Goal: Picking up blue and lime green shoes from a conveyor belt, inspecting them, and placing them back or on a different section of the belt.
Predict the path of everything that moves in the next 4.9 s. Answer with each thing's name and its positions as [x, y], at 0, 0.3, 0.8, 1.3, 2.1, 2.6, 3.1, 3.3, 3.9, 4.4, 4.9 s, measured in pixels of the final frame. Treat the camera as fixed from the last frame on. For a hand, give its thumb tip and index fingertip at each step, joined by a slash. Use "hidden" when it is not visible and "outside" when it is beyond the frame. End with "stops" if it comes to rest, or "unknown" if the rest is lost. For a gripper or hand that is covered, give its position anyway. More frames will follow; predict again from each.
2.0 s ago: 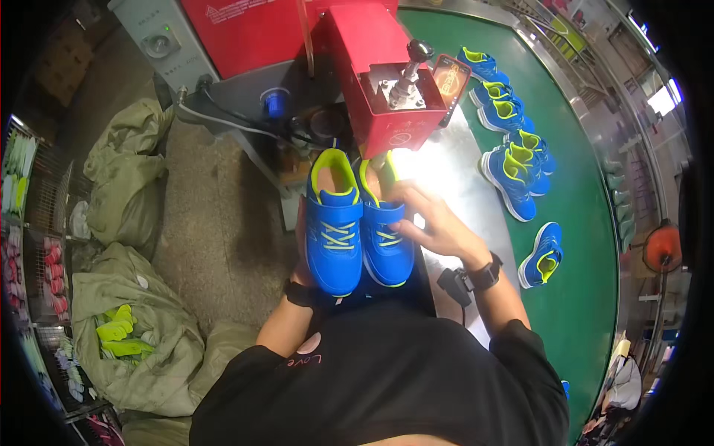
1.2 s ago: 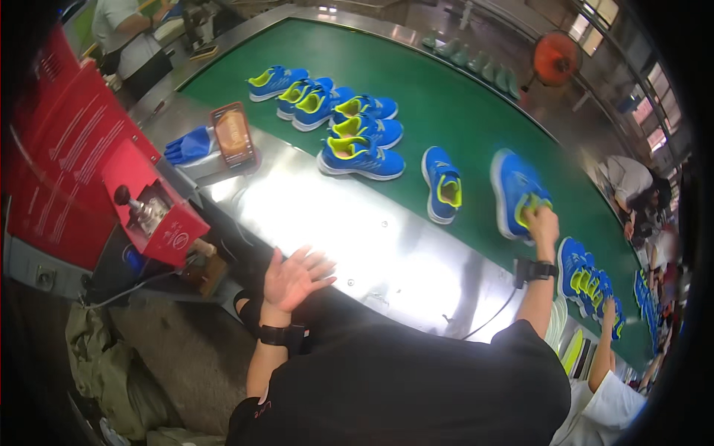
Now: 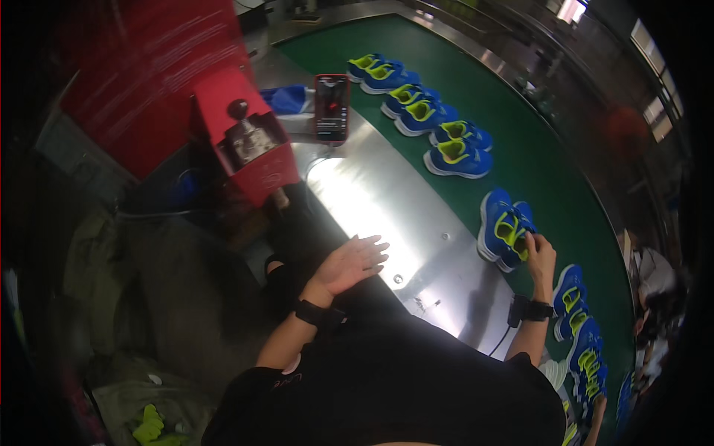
pair of blue and lime shoes: [505, 229] [517, 215] [363, 255] [312, 250] [295, 253] [267, 267] [294, 260] [323, 269] [557, 246] [557, 298] [557, 298]
pair of blue and lime shoes: [460, 149] [460, 149] [460, 149] [460, 149] [460, 149] [460, 149] [460, 149] [460, 149] [460, 149] [499, 193] [507, 221]
left hand: [353, 236]/[380, 237] [350, 242]/[377, 243] [320, 228]/[364, 221] [280, 240]/[309, 226] [266, 238]/[292, 223] [233, 256]/[256, 241] [271, 253]/[279, 241] [283, 237]/[305, 230] [340, 225]/[372, 230] [349, 237]/[376, 236] [353, 237]/[378, 237]
right hand: [516, 239]/[523, 238] [524, 221]/[529, 228] [389, 226]/[375, 220] [348, 250]/[339, 230] [341, 247]/[327, 223] [299, 258]/[288, 236] [325, 233]/[315, 225] [338, 231]/[314, 220] [562, 260]/[567, 265] [470, 189]/[490, 173] [517, 251]/[517, 242]

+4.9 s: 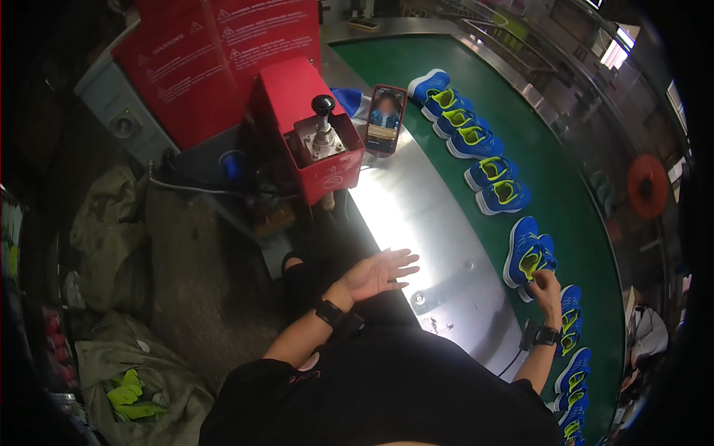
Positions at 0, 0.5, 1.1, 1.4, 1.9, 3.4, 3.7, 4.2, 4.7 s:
pair of blue and lime shoes: [529, 256] [549, 259] [346, 262] [336, 251] [339, 257] [561, 285] [558, 308] stops
pair of blue and lime shoes: [498, 185] [498, 185] [498, 185] [498, 185] [498, 185] [498, 185] [513, 215] [510, 205] [332, 271]
left hand: [389, 248]/[411, 252] [391, 256]/[413, 260] [321, 242]/[357, 238] [308, 236]/[339, 226] [311, 251]/[342, 241] [378, 241]/[407, 250] [385, 244]/[411, 249] [364, 244]/[396, 250] [325, 247]/[355, 237]
right hand: [531, 286]/[533, 278] [550, 272]/[554, 274] [393, 245]/[390, 212] [384, 253]/[376, 227] [383, 258]/[378, 230] [564, 287]/[567, 292] [521, 218]/[530, 227] [528, 221]/[531, 218] [390, 261]/[388, 222]

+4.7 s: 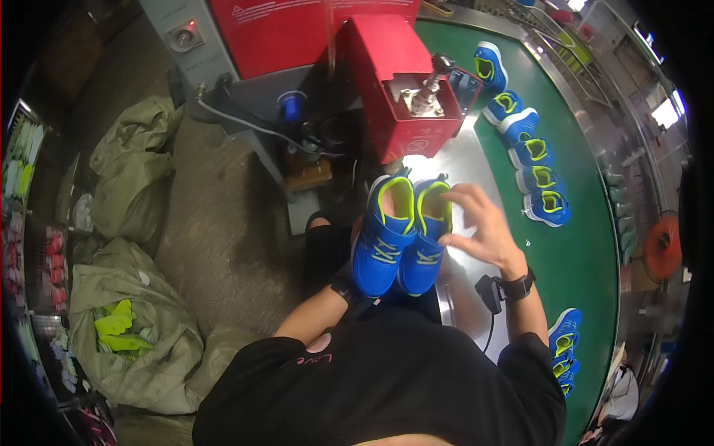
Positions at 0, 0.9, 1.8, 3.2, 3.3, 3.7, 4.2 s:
pair of blue and lime shoes: [402, 236] [374, 217] [487, 230] [570, 325] stops
pair of blue and lime shoes: [543, 195] [543, 195] [543, 195] [506, 216] [449, 254] [407, 242] [401, 222]
left hand: [369, 211]/[403, 209] [361, 206]/[367, 199] [413, 196]/[448, 211] [419, 207]/[457, 233] [404, 203]/[447, 225] [363, 218]/[405, 221] [358, 194]/[400, 190]
right hand: [438, 243]/[445, 202] [404, 226]/[403, 196] [470, 236]/[456, 221] [530, 231]/[527, 218] [487, 240]/[477, 231] [438, 254]/[435, 221] [437, 225]/[436, 200]

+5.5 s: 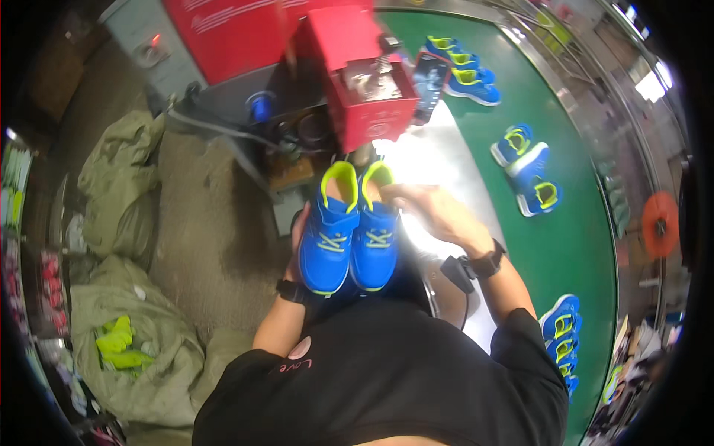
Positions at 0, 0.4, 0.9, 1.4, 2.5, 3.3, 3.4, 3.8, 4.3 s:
pair of blue and lime shoes: [351, 229] [479, 215] [567, 290] stops
pair of blue and lime shoes: [533, 182] [533, 182] [533, 182] [547, 203] [452, 223] [381, 182] [382, 184] [342, 212] [336, 196]
left hand: [311, 202]/[345, 200] [391, 181]/[436, 201] [398, 199]/[419, 209] [398, 207]/[417, 215] [391, 187]/[434, 204] [333, 156]/[382, 144] [337, 162]/[385, 152] [313, 181]/[359, 178] [295, 182]/[337, 177]
right hand: [399, 209]/[386, 190] [508, 233]/[504, 218] [554, 221]/[558, 216] [528, 199]/[537, 199] [490, 211]/[485, 202] [429, 199]/[427, 173] [430, 201]/[427, 175] [386, 215]/[386, 188] [379, 209]/[380, 180]

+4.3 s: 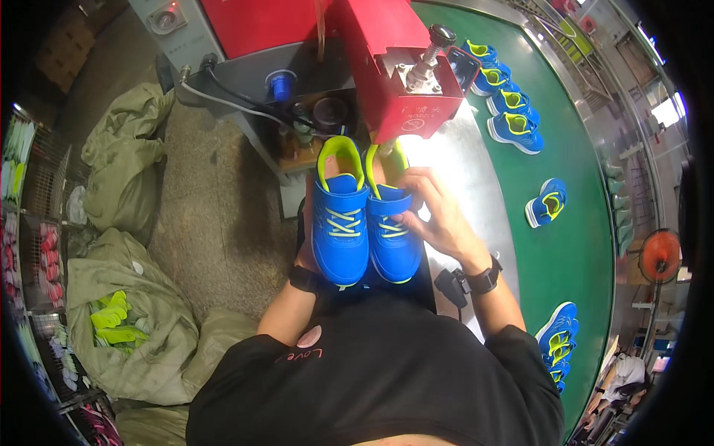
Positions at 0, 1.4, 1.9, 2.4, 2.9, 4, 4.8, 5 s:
pair of blue and lime shoes: [366, 212] [568, 338] stops
pair of blue and lime shoes: [547, 203] [538, 179] [541, 197] [541, 232] [476, 236] [417, 219] [368, 228] [409, 254]
right hand: [398, 218]/[401, 188] [528, 185]/[539, 164] [531, 218]/[532, 206] [541, 249]/[546, 253] [493, 230]/[488, 217] [439, 231]/[444, 191] [408, 218]/[403, 196] [436, 219]/[421, 205]

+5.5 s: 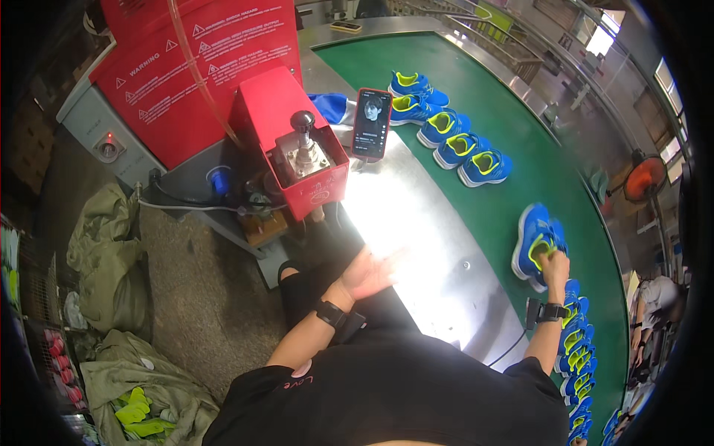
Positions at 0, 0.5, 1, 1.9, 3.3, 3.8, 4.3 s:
pair of blue and lime shoes: [539, 245] [553, 281] stops
pair of blue and lime shoes: [474, 159] [491, 179] [485, 200] [386, 291] [315, 275] [319, 289] [490, 220]
left hand: [368, 234]/[404, 245] [382, 250]/[408, 254] [373, 240]/[401, 243] [350, 245]/[396, 245] [286, 261]/[297, 246] [288, 259]/[313, 253] [353, 238]/[393, 243]
right hand: [543, 258]/[547, 256] [468, 185]/[476, 167] [501, 225]/[496, 212] [420, 259]/[409, 253] [352, 263]/[342, 240] [368, 269]/[354, 252] [508, 240]/[511, 235]

